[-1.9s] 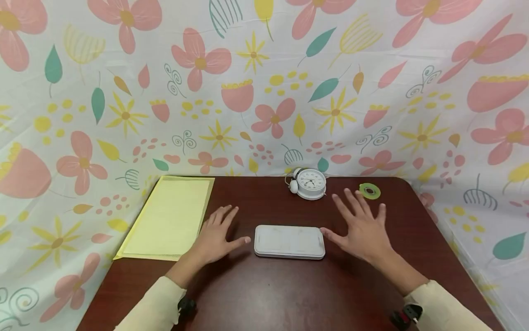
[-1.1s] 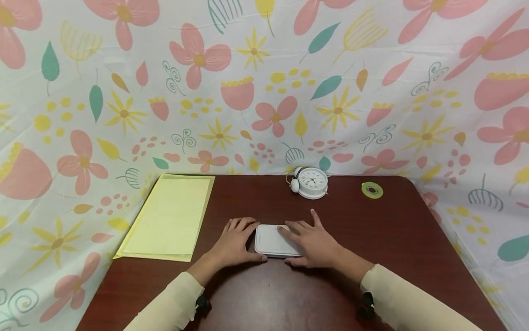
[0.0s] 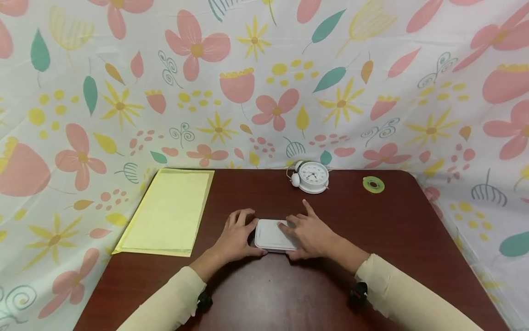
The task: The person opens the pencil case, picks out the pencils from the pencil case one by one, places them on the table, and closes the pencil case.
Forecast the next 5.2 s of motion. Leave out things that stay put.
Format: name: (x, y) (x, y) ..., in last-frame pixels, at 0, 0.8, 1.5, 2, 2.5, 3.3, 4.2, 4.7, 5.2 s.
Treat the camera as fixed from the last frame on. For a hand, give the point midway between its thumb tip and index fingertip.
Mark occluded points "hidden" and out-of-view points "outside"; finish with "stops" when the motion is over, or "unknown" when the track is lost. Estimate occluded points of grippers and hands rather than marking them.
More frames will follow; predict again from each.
right hand: (291, 240) (291, 239) (291, 238) (291, 228) (299, 208) (301, 220) (300, 226) stops

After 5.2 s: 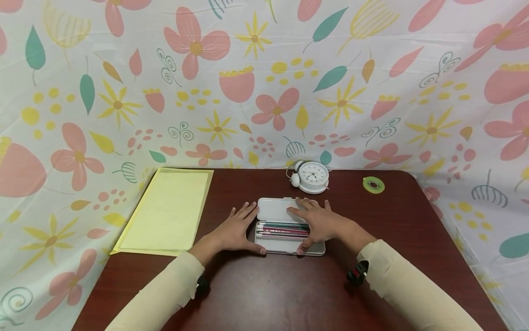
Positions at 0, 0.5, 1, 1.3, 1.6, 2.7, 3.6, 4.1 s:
red pencil: hidden hidden (286, 230) (286, 230) (286, 229) (286, 228) (304, 216) (334, 210)
right hand: (301, 229) (301, 228) (300, 229) (299, 230) (295, 232) (290, 228) (310, 218) (338, 211)

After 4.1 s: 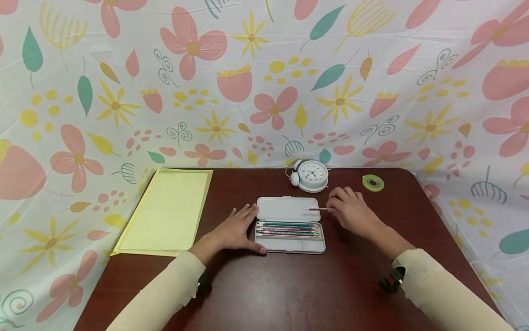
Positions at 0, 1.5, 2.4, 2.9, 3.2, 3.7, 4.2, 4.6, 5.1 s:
red pencil: (333, 209) (361, 215) stops
right hand: (337, 210) (365, 215) (366, 216) (361, 212) (346, 211) (319, 224) (312, 229) (309, 231) (308, 230)

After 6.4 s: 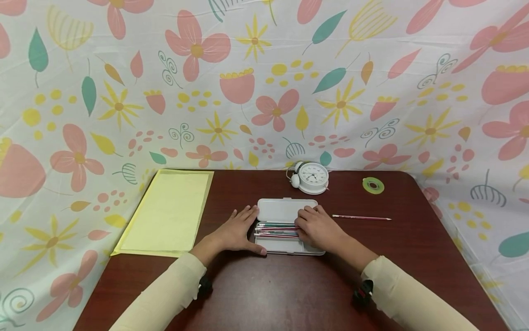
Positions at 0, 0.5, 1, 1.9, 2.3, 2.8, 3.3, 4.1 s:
red pencil: hidden hidden (287, 228) (287, 227) (289, 223) (306, 214) (330, 211) (361, 217)
right hand: (307, 229) (306, 227) (305, 227) (285, 225) (289, 223) (305, 217) (331, 212) (360, 218)

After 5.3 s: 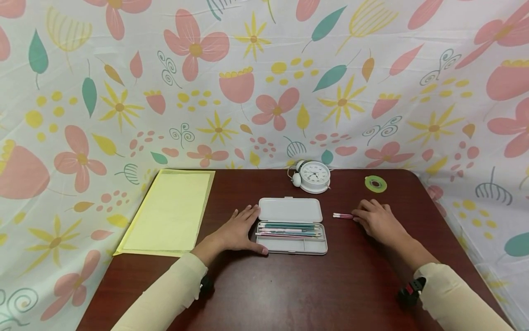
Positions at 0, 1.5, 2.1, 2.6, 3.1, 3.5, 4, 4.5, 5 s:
right hand: (362, 217) (339, 218) (317, 228) (316, 231) (316, 230) (317, 228) (311, 226) (296, 225) (290, 225)

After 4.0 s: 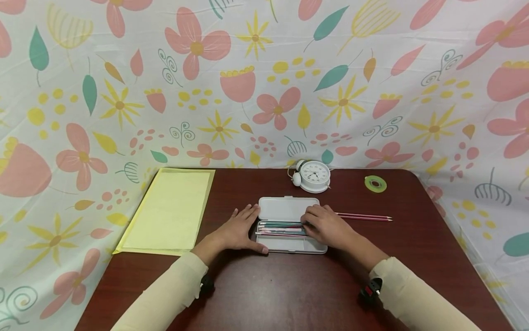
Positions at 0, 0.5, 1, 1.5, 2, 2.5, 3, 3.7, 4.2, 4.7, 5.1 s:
teal pencil: (288, 225) (288, 225) (288, 225) (288, 224) (290, 219) (311, 214) (334, 212) (361, 215) (362, 219) stops
right hand: (311, 226) (296, 225) (290, 225) (291, 225) (299, 221) (313, 217) (337, 214) (363, 220) stops

